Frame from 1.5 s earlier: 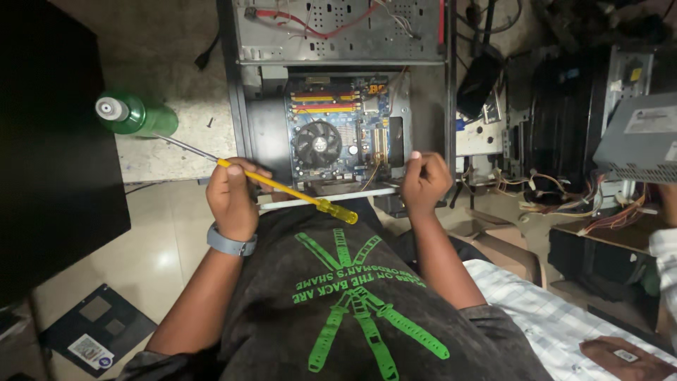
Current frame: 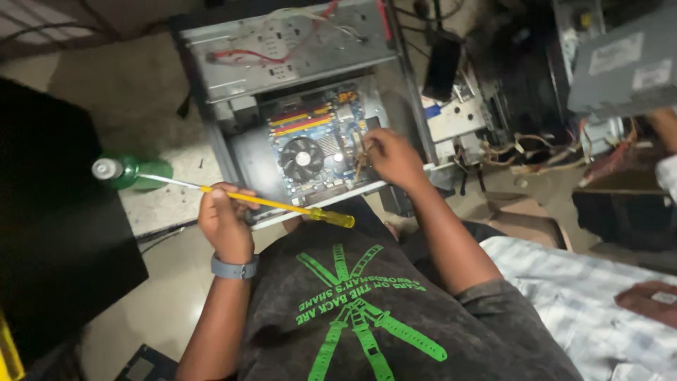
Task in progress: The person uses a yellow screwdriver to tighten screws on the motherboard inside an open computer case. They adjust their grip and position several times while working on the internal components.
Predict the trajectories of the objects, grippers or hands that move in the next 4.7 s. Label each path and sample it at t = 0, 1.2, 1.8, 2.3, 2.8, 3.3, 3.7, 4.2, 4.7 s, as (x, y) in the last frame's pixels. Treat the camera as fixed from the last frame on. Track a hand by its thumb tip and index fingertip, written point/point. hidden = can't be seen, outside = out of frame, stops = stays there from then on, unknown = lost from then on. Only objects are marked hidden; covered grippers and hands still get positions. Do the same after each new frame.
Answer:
long yellow screwdriver: (249, 199) (240, 195) (225, 182) (289, 185) (295, 200) (269, 205) (283, 202) (439, 78) (410, 124)
left hand: (215, 192)/(235, 190) (188, 191)/(205, 188) (169, 187)/(182, 184) (224, 195)/(231, 186) (249, 194)/(258, 181) (224, 187)/(249, 196) (238, 194)/(263, 190) (262, 177)/(251, 168) (258, 184)/(256, 169)
right hand: (367, 150)/(366, 141) (362, 161)/(356, 146) (352, 153)/(350, 150) (356, 180)/(354, 167) (352, 217)/(342, 205) (321, 227)/(320, 219) (327, 224)/(327, 216) (429, 145)/(427, 139) (409, 153)/(413, 148)

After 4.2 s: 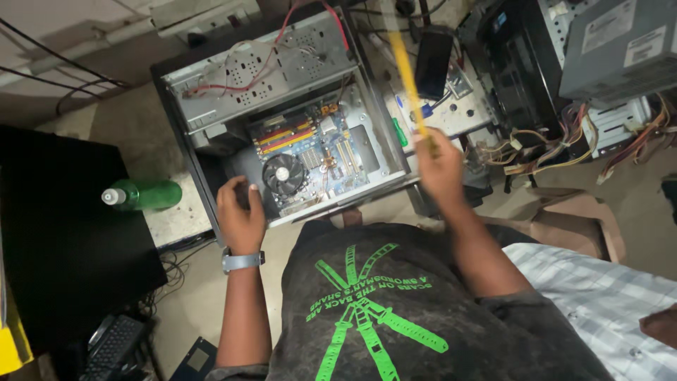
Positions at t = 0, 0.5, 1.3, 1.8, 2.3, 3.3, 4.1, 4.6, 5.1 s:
long yellow screwdriver: (407, 76) (403, 120) (401, 107) (394, 105) stops
blue and white toothbrush: (400, 103) (400, 103) (400, 103) (400, 103) (400, 103) (400, 103) (400, 103) (406, 102) (408, 87)
left hand: (253, 187)/(242, 180) (251, 192)/(249, 179) (254, 188)/(249, 181) (256, 190)/(252, 185) (252, 186)/(248, 182) (254, 188)/(249, 181) (262, 187)/(257, 183) (265, 187)/(260, 181) (271, 190)/(265, 181)
right hand: (418, 142)/(416, 136) (410, 150)/(415, 145) (407, 148)/(413, 138) (399, 135)/(396, 136) (404, 136)/(408, 132) (408, 157)/(407, 146) (406, 118)/(412, 114) (410, 110)/(418, 108) (414, 108)/(410, 97)

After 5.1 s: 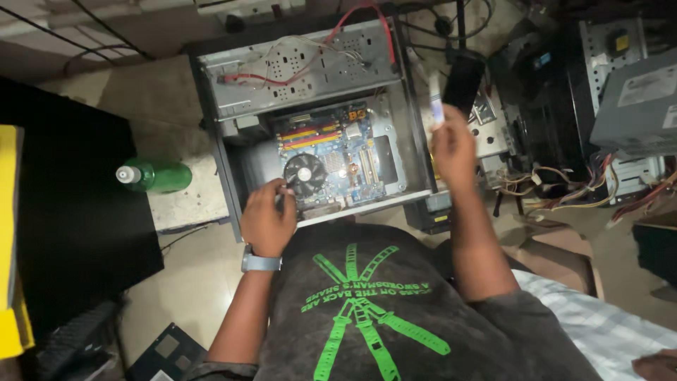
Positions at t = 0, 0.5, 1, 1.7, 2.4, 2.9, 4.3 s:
blue and white toothbrush: (437, 108) (377, 151) (375, 152) (376, 154) (359, 154) (366, 157) (372, 148)
left hand: (288, 192)/(283, 183) (308, 209)/(305, 196) stops
right hand: (438, 129)/(436, 117) (387, 156)/(391, 161) (386, 161)/(385, 158) (386, 158)/(386, 156) (378, 163)/(374, 160) (380, 166)/(381, 163) (385, 160)/(383, 152)

